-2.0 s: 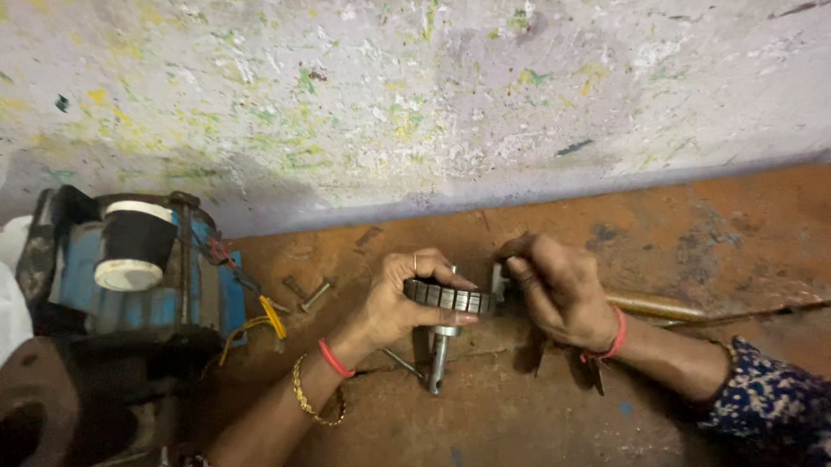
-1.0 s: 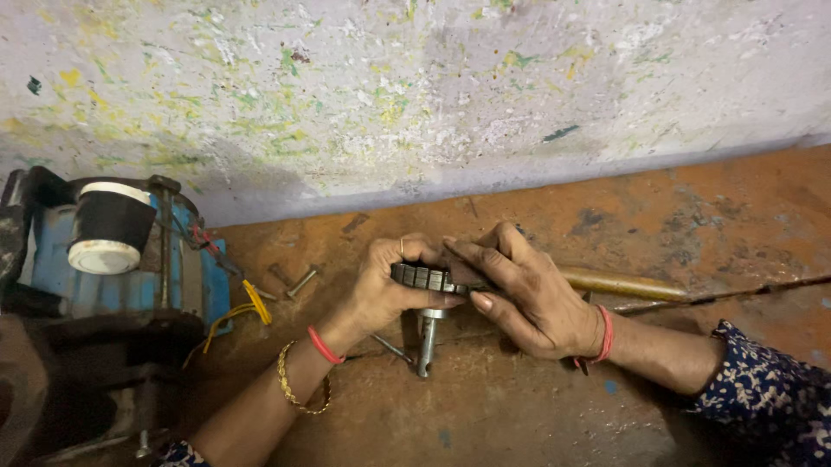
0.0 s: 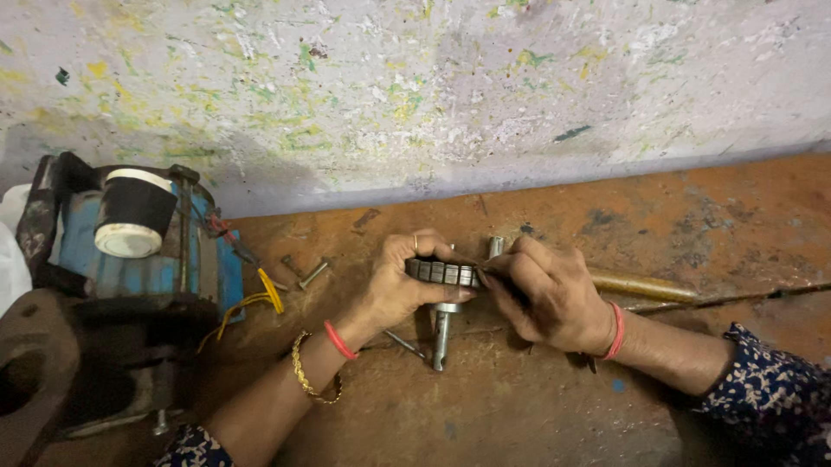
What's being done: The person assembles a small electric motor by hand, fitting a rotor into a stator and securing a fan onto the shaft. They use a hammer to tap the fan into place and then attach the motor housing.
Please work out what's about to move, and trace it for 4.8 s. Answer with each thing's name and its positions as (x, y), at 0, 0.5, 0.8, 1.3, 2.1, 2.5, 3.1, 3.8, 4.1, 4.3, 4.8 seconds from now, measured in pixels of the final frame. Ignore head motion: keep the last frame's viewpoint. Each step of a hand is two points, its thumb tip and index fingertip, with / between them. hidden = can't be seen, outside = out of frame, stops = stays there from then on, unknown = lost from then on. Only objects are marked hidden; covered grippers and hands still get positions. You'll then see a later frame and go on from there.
small dark piece of sandpaper: (482, 269) (474, 274) (473, 275) (469, 275) (472, 276) (465, 274) (462, 276) (466, 274) (469, 273) (479, 276) (486, 263)
right hand: (489, 280)/(494, 267) (496, 294)/(480, 269) (500, 291)/(482, 266) (497, 292)/(478, 267) (502, 312)/(476, 259) (492, 295)/(471, 259) (486, 293)/(465, 261) (494, 307)/(468, 255) (491, 302)/(472, 255) (492, 287)/(481, 266) (503, 274)/(492, 257)

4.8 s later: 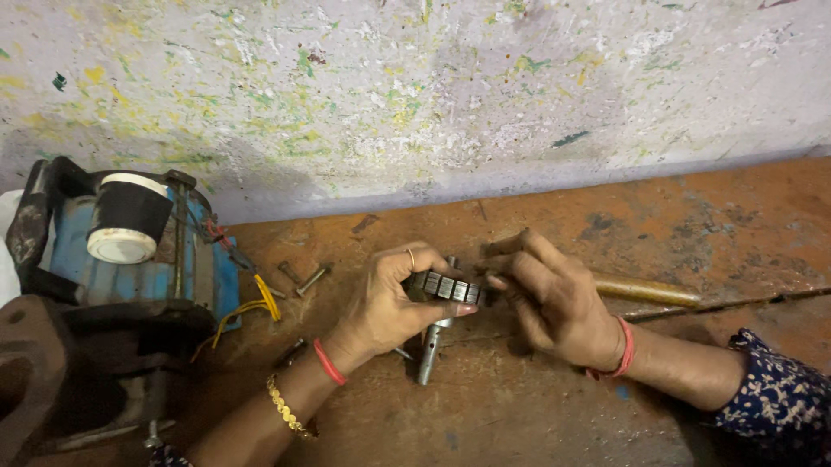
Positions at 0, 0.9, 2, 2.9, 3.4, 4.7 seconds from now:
slotted metal stator with shaft: (447, 292) (445, 291) (447, 293) (459, 293) (465, 293) (454, 293)
small dark piece of sandpaper: (488, 271) (473, 283) (491, 284) (485, 284) stops
left hand: (466, 311)/(442, 288) (469, 309)/(450, 287) (471, 311)/(451, 288) (465, 314)/(458, 275) (470, 314)/(463, 276) (473, 310)/(453, 280)
right hand: (506, 282)/(494, 265) (482, 292)/(492, 282) (493, 294)/(500, 280) (492, 291)/(505, 282) (491, 290)/(499, 279) (488, 288)/(496, 279)

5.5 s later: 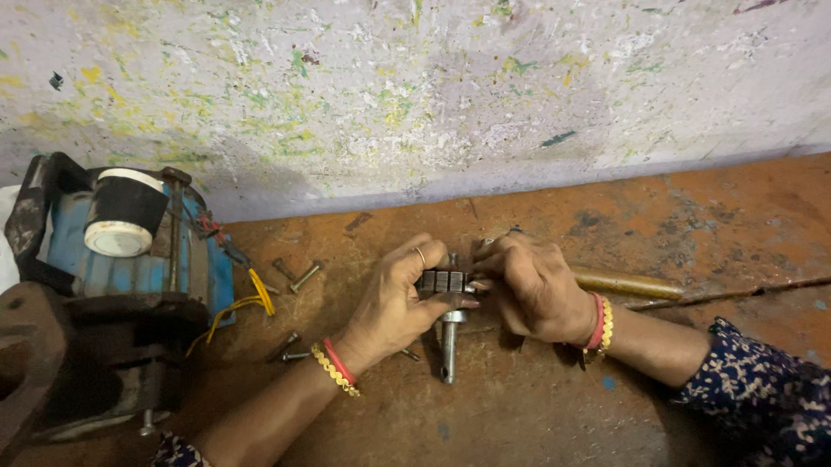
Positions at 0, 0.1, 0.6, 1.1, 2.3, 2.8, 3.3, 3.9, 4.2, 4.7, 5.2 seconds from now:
small dark piece of sandpaper: (473, 276) (471, 277) (490, 259) (477, 282) (485, 286) (484, 287) (493, 284) (504, 266) (499, 272) (477, 283) (479, 285)
left hand: (464, 301)/(435, 276) (467, 302)/(437, 278) (475, 309)/(447, 276) (467, 309)/(449, 280) (462, 308)/(453, 276) (464, 308)/(454, 281) (477, 307)/(455, 280) (472, 306)/(449, 281) (471, 308)/(449, 283) (462, 303)/(455, 267) (453, 303)/(449, 276)
right hand: (496, 281)/(491, 269) (496, 282)/(494, 274) (504, 265)/(489, 261) (499, 294)/(497, 286) (496, 303)/(501, 288) (501, 300)/(500, 285) (507, 297)/(520, 286) (509, 281)/(489, 244) (499, 286)/(494, 266) (489, 296)/(494, 282) (491, 301)/(499, 292)

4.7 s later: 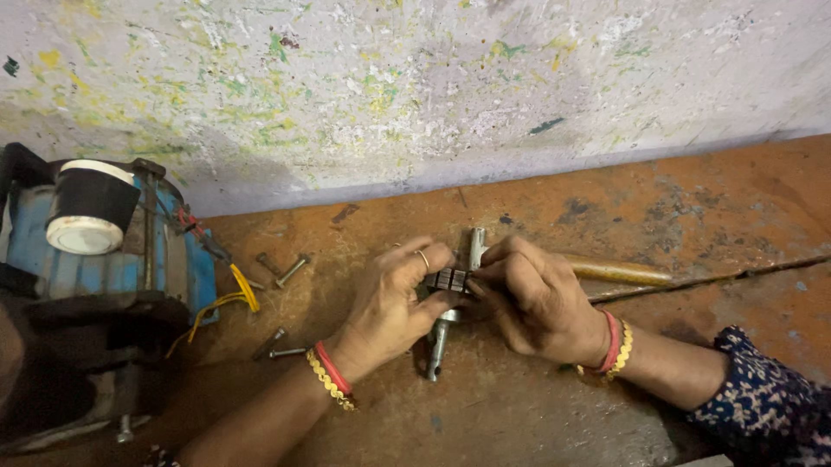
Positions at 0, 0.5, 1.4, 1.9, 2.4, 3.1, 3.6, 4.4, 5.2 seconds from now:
slotted metal stator with shaft: (449, 283) (449, 283) (447, 283) (447, 274) (432, 252) (432, 259) (431, 260) (428, 260) (425, 249)
small dark piece of sandpaper: (473, 278) (474, 279) (479, 278) (494, 251) (494, 233) (483, 233) (476, 247) (513, 207) (463, 240)
left hand: (457, 298)/(450, 261) (448, 298)/(444, 271) (461, 298)/(441, 273) (461, 286)/(432, 270) (436, 252)/(428, 241) (426, 232)/(424, 226) (425, 243)/(428, 213) (424, 230)/(424, 211) (443, 302)/(439, 197)
right hand: (485, 291)/(490, 276) (487, 296)/(495, 286) (509, 297)/(506, 284) (506, 263)/(509, 254) (499, 248)/(494, 225) (488, 246)/(493, 214) (483, 270)/(478, 258) (510, 206)/(519, 199) (505, 271)/(458, 243)

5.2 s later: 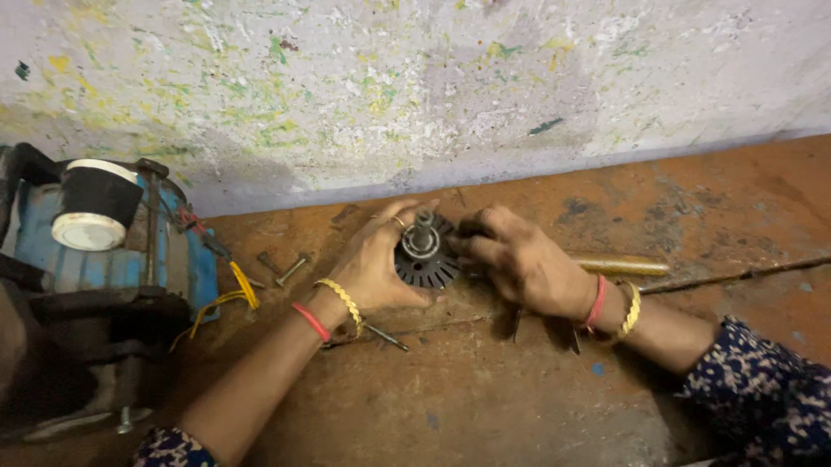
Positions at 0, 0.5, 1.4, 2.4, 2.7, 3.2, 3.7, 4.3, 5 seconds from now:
slotted metal stator with shaft: (423, 250) (431, 258) stops
small dark piece of sandpaper: (460, 241) (464, 263) (466, 268) (450, 236) (459, 233) stops
left hand: (440, 302)/(437, 199) (441, 309)/(444, 208) (439, 311)/(442, 211) (457, 286)/(432, 210) (461, 298)/(433, 214) (461, 290)/(439, 221) (457, 287)/(438, 226) (456, 287)/(438, 213) (457, 289)/(439, 220)
right hand: (501, 271)/(455, 244) (502, 296)/(460, 277) (492, 306)/(458, 280) (476, 260)/(453, 236) (480, 244)/(470, 222) (472, 260)/(456, 246) (460, 249)/(451, 229) (449, 261)/(449, 255) (443, 244)/(448, 260)

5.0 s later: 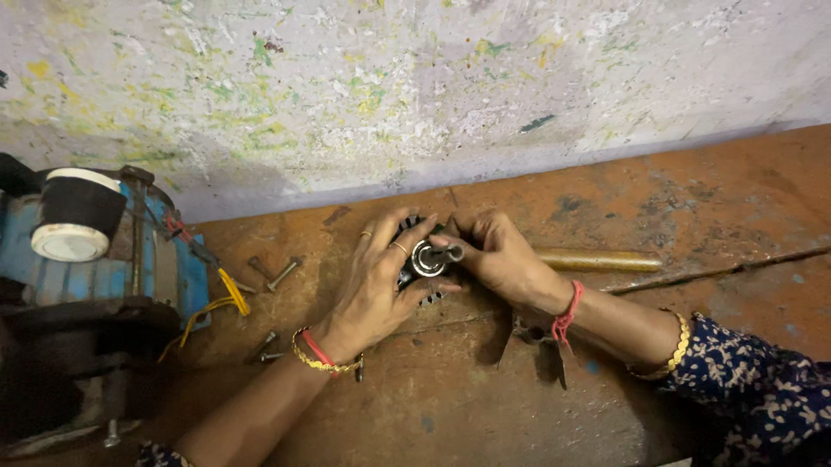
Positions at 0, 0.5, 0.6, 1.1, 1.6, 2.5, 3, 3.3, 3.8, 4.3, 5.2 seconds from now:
small dark piece of sandpaper: (452, 231) (457, 232) (454, 233) (452, 230) (467, 231) (444, 226) (456, 231) (450, 221) (498, 204) (458, 241) (447, 254)
left hand: (451, 287)/(432, 217) (452, 288)/(433, 219) (452, 288)/(434, 222) (448, 285)/(432, 220) (435, 284)/(438, 233) (447, 281)/(434, 239) (444, 279)/(433, 241) (450, 276)/(425, 234) (463, 286)/(435, 213) (448, 266)/(440, 236) (450, 269)/(446, 238)
right hand: (437, 241)/(442, 257) (447, 248)/(449, 262) (442, 245)/(445, 260) (439, 233)/(441, 256) (477, 243)/(466, 224) (442, 234)/(446, 260) (447, 236)/(449, 256) (449, 228)/(444, 249) (497, 210)/(494, 216) (463, 249)/(438, 235) (458, 263)/(436, 242)

